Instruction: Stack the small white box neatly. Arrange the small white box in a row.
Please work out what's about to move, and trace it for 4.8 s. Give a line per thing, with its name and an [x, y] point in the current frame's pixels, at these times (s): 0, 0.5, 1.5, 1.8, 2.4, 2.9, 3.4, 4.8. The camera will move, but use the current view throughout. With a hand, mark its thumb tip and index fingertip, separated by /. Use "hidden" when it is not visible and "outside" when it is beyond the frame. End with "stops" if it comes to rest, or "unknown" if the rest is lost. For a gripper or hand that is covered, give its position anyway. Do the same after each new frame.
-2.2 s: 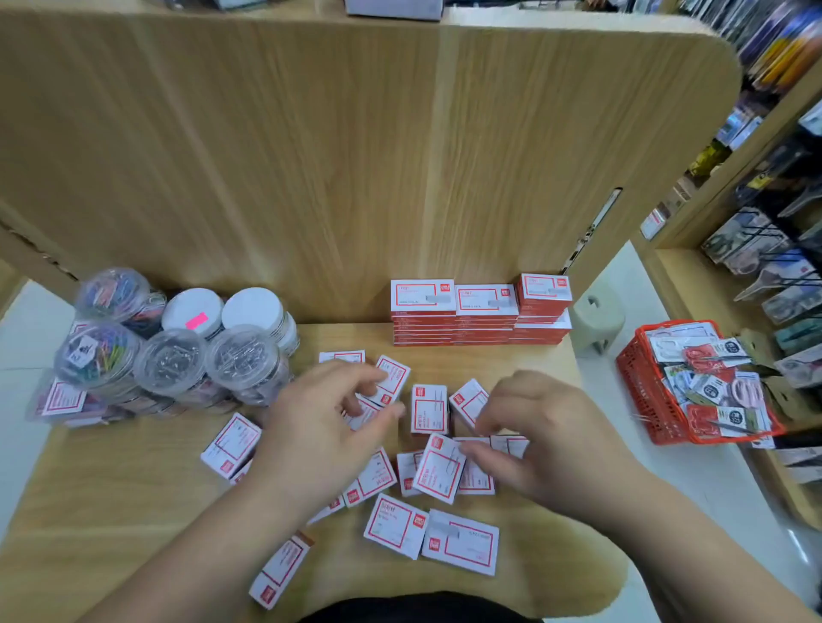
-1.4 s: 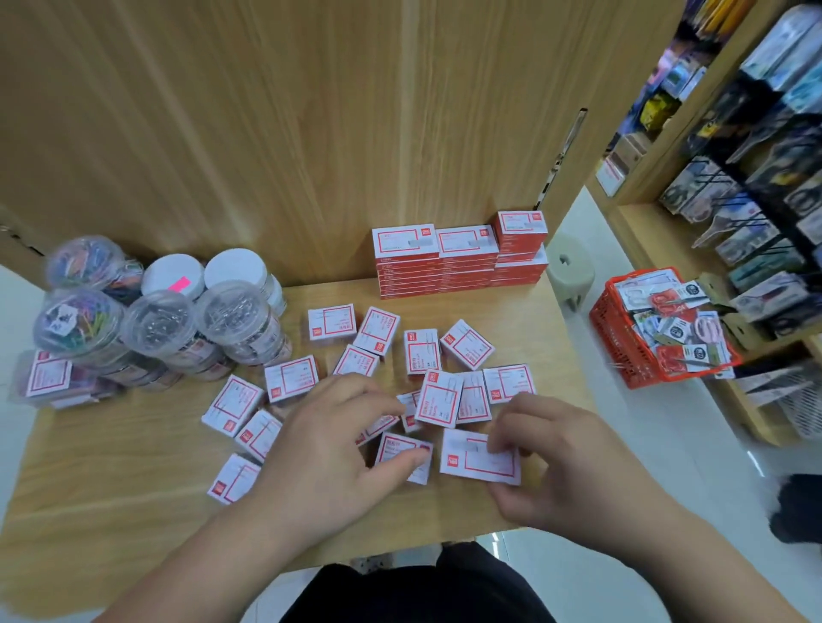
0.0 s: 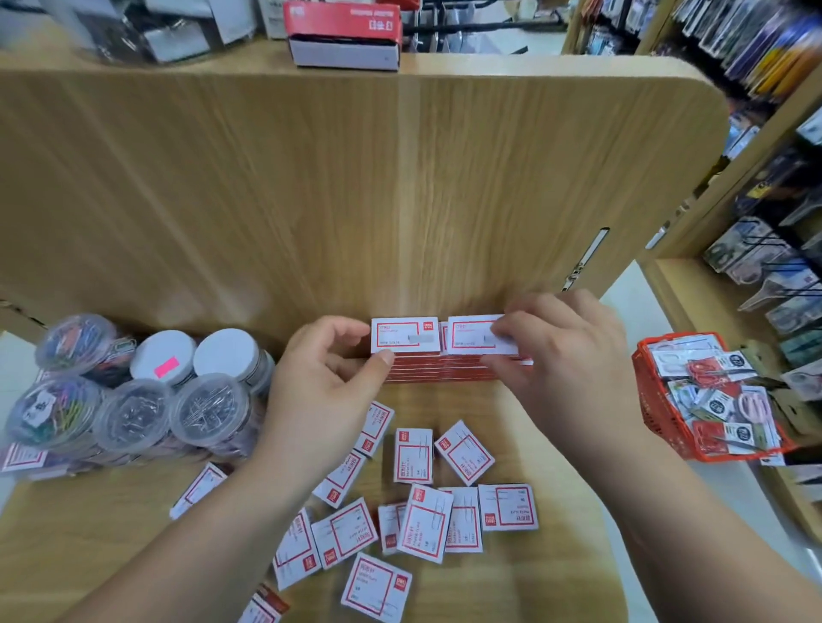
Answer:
small white and red box: [425, 523] [425, 523] [425, 523] [425, 523] [425, 523] [425, 523] [425, 523] [366, 545]
left hand: [387, 351]/[375, 335] [391, 369]/[403, 332] [414, 377]/[377, 338] [401, 369]/[401, 332] [408, 370]/[383, 341] [405, 371]/[380, 340] [306, 489]/[324, 465] outside/[248, 617]
right hand: [503, 344]/[511, 337] [483, 345]/[497, 338] [527, 363]/[560, 329] [525, 356]/[550, 327] [510, 368]/[544, 323] [506, 381]/[550, 335] [444, 541]/[435, 467] [368, 582]/[356, 530]

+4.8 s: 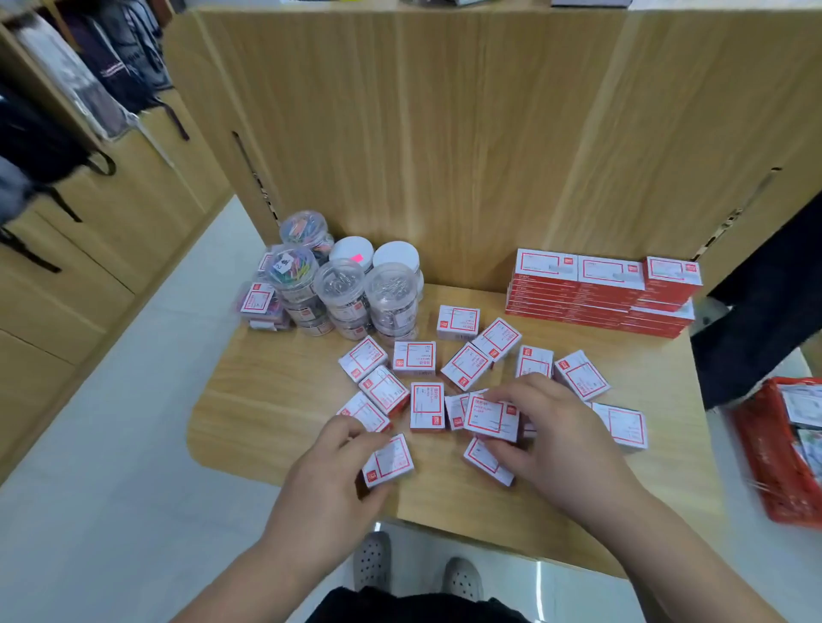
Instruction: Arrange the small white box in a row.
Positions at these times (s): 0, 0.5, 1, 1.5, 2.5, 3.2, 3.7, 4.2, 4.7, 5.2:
small white and red box: [387, 460] [311, 428] [259, 365] [249, 360] [249, 339] stops
small white and red box: [492, 416] [431, 408] [304, 359] [284, 357] [279, 345] stops
small white and red box: [363, 358] [363, 358] [363, 358] [363, 358] [363, 358] [356, 357] [340, 366] [325, 352] [321, 347] [321, 347]
small white and red box: [384, 389] [384, 389] [384, 389] [384, 389] [384, 389] hidden hidden hidden [353, 378] [376, 388]
left hand: [388, 492]/[393, 445] [305, 458]/[302, 401] [235, 379]/[246, 344] [219, 372]/[228, 331] [236, 348]/[238, 315] [227, 357]/[216, 328] [313, 376]/[305, 364] [242, 363]/[226, 330] [255, 354]/[227, 331] [367, 451]/[351, 403]
right hand: [488, 446]/[484, 403] [434, 439]/[424, 390] [292, 379]/[305, 349] [257, 382]/[295, 350] [269, 359]/[294, 347] [357, 361]/[362, 351] [339, 388]/[344, 372] [315, 390]/[328, 353] [347, 364]/[354, 346] [405, 419]/[378, 381]

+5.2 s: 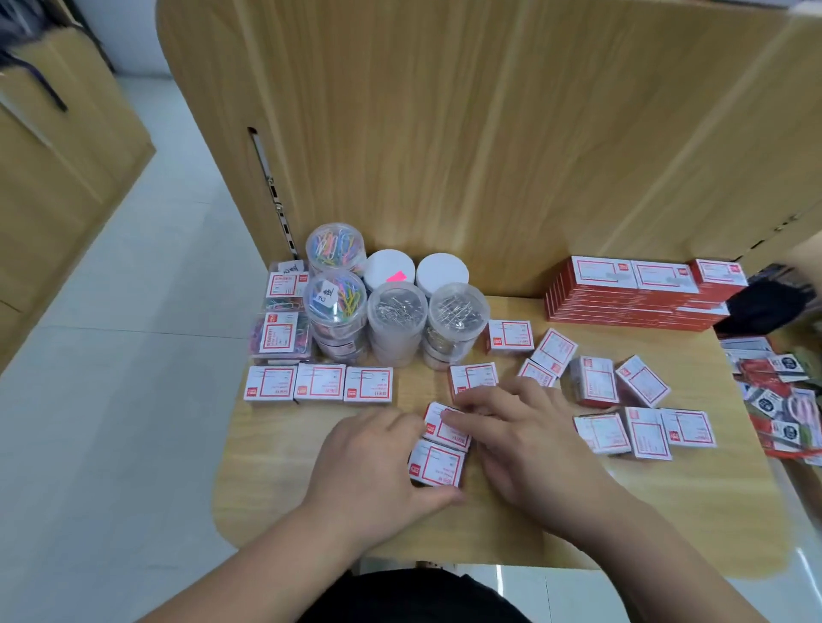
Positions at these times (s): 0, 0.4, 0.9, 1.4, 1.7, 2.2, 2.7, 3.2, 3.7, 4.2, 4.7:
small white and red box: [448, 425] [429, 412] [411, 382] stops
small white and red box: [437, 464] [391, 459] [340, 455] [245, 384] [251, 373] [258, 373] [249, 374] [264, 374] [273, 369] stops
small white and red box: [474, 378] [474, 378] [474, 378] [474, 378] [470, 380] [466, 383] [342, 380] [320, 375] stops
small white and red box: [506, 434] [506, 434] [506, 434] [506, 434] [506, 434] [506, 434] [506, 434] [506, 434] [494, 434] [482, 434] [465, 425]
left hand: [462, 502]/[421, 445] [414, 485]/[380, 446] [342, 480]/[332, 440] [255, 405]/[246, 369] [266, 405]/[237, 338] [284, 399]/[263, 361] [267, 406]/[241, 371] [264, 403]/[251, 367] [314, 404]/[293, 379] [451, 432]/[429, 408] [469, 442]/[455, 410]
right hand: [483, 454]/[447, 416] [455, 439]/[423, 418] [429, 404]/[411, 390] [448, 414]/[454, 390] [460, 430]/[471, 379] [466, 412]/[474, 369] [344, 397]/[365, 386] [324, 393]/[340, 389] [432, 419]/[443, 386] [489, 451]/[489, 416] [483, 440]/[479, 409]

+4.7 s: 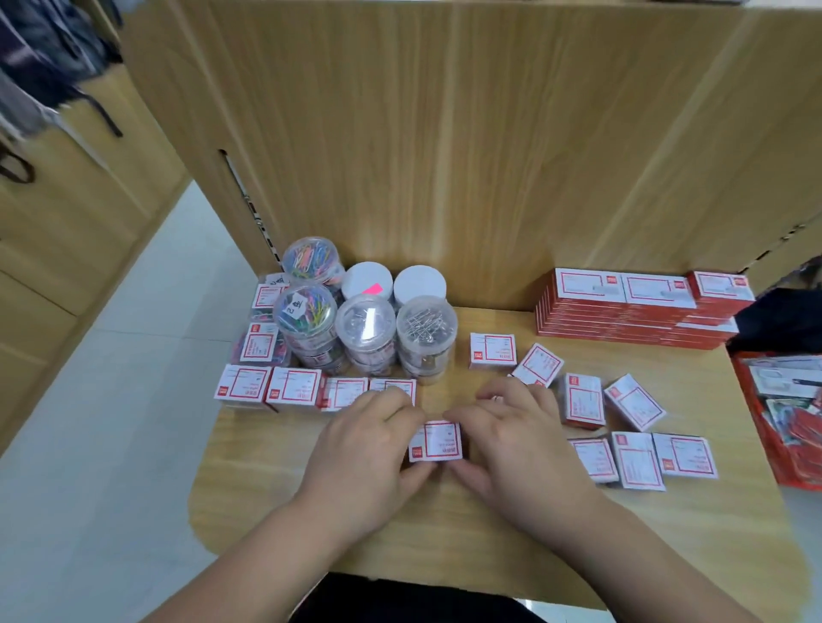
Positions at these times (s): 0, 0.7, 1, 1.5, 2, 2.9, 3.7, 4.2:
small white and red box: [435, 441] [338, 386] [333, 385] [333, 385] [333, 385] [340, 387] stops
small white and red box: [529, 453] [529, 453] [529, 453] [529, 453] [529, 453] [529, 453] [423, 404] [397, 393]
small white and red box: [547, 506] [547, 506] [547, 506] [547, 506] [547, 506] [560, 508] [513, 454] [455, 400]
left hand: [436, 459]/[426, 425] [266, 425]/[230, 380] [262, 413]/[218, 395] [279, 416]/[224, 392] [277, 412]/[225, 395] [509, 491]/[501, 442] [414, 425]/[412, 390] [385, 409]/[371, 403]
right hand: [449, 458]/[451, 425] [366, 408]/[367, 393] [363, 407]/[360, 399] [344, 409]/[351, 378] [350, 405]/[352, 376] [567, 545]/[577, 499] [524, 477]/[528, 441] [458, 419]/[468, 397]

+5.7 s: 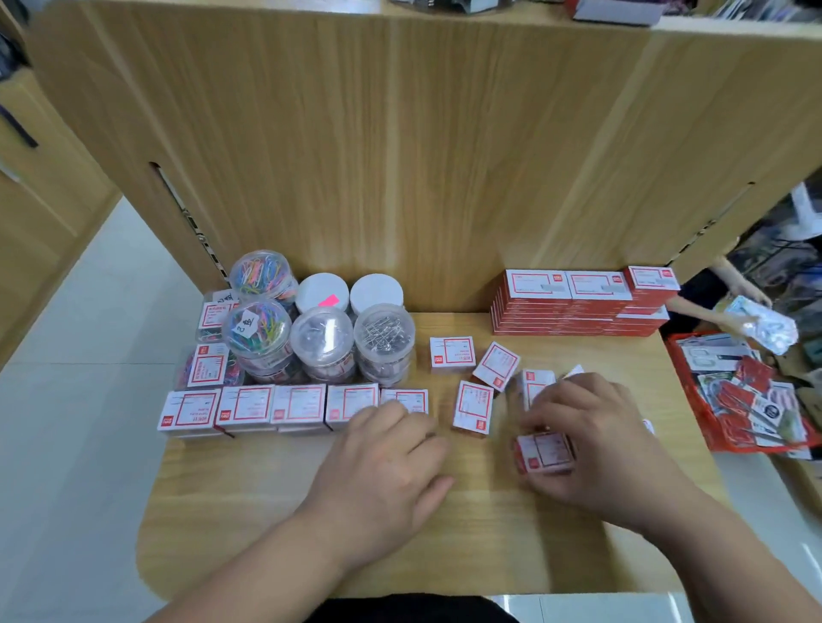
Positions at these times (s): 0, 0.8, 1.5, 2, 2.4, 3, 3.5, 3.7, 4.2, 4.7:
small white and red box: [545, 452] [544, 444] [403, 403] stops
small white and red box: [473, 407] [476, 446] [382, 474] [433, 470] [458, 466] [346, 491] [186, 496] [170, 488] [177, 482] [178, 478]
small white and red box: [591, 444] [591, 444] [591, 444] [596, 455] [577, 456] [417, 489] [281, 481] [252, 476] [251, 476] [263, 475]
left hand: [450, 479]/[437, 454] [477, 479]/[465, 465] [365, 502]/[368, 495] [430, 497]/[434, 468] [456, 488]/[465, 449] [343, 523]/[361, 467] [178, 525]/[203, 467] [168, 514]/[174, 461] [176, 512]/[170, 462] [178, 506]/[168, 456]
right hand: [525, 474]/[523, 432] [556, 470]/[541, 425] [417, 425]/[414, 399] [582, 482]/[563, 433] [589, 484]/[565, 437] [421, 514]/[424, 470] [283, 515]/[281, 467] [249, 509]/[259, 457] [226, 530]/[274, 485] [232, 516]/[260, 475]

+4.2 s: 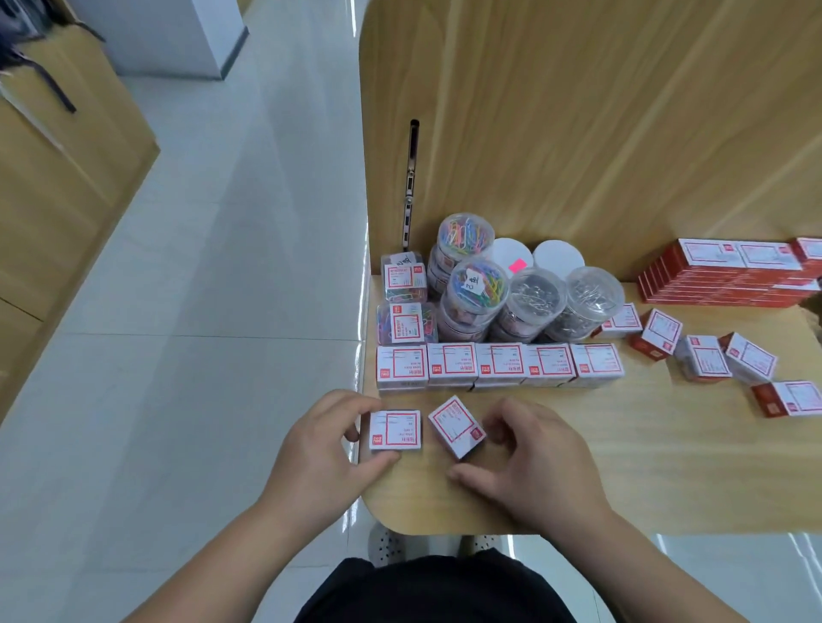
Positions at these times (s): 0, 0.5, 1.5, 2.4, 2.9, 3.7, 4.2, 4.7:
small white and red box: [394, 430] [398, 425] [401, 406] stops
small white and red box: [457, 426] [461, 427] [449, 404] stops
small white and red box: [706, 357] [706, 357] [706, 357] [706, 357] [706, 348] [639, 432] [567, 456] [535, 437]
small white and red box: [795, 398] [795, 398] [795, 398] [795, 398] [787, 400] [727, 438] [614, 431] [607, 434]
left hand: [394, 457]/[387, 412] [396, 452]/[392, 405] [398, 430]/[387, 398] [575, 422]/[560, 401] [753, 421]/[749, 348] [662, 459]/[656, 467] [592, 489]/[596, 438] [565, 467]/[524, 447]
right hand: [457, 472]/[491, 433] [455, 460]/[464, 426] [461, 423]/[467, 410] [646, 395]/[653, 391] [786, 435]/[792, 381] [741, 463]/[723, 421] [625, 455]/[613, 416] [622, 460]/[608, 421]

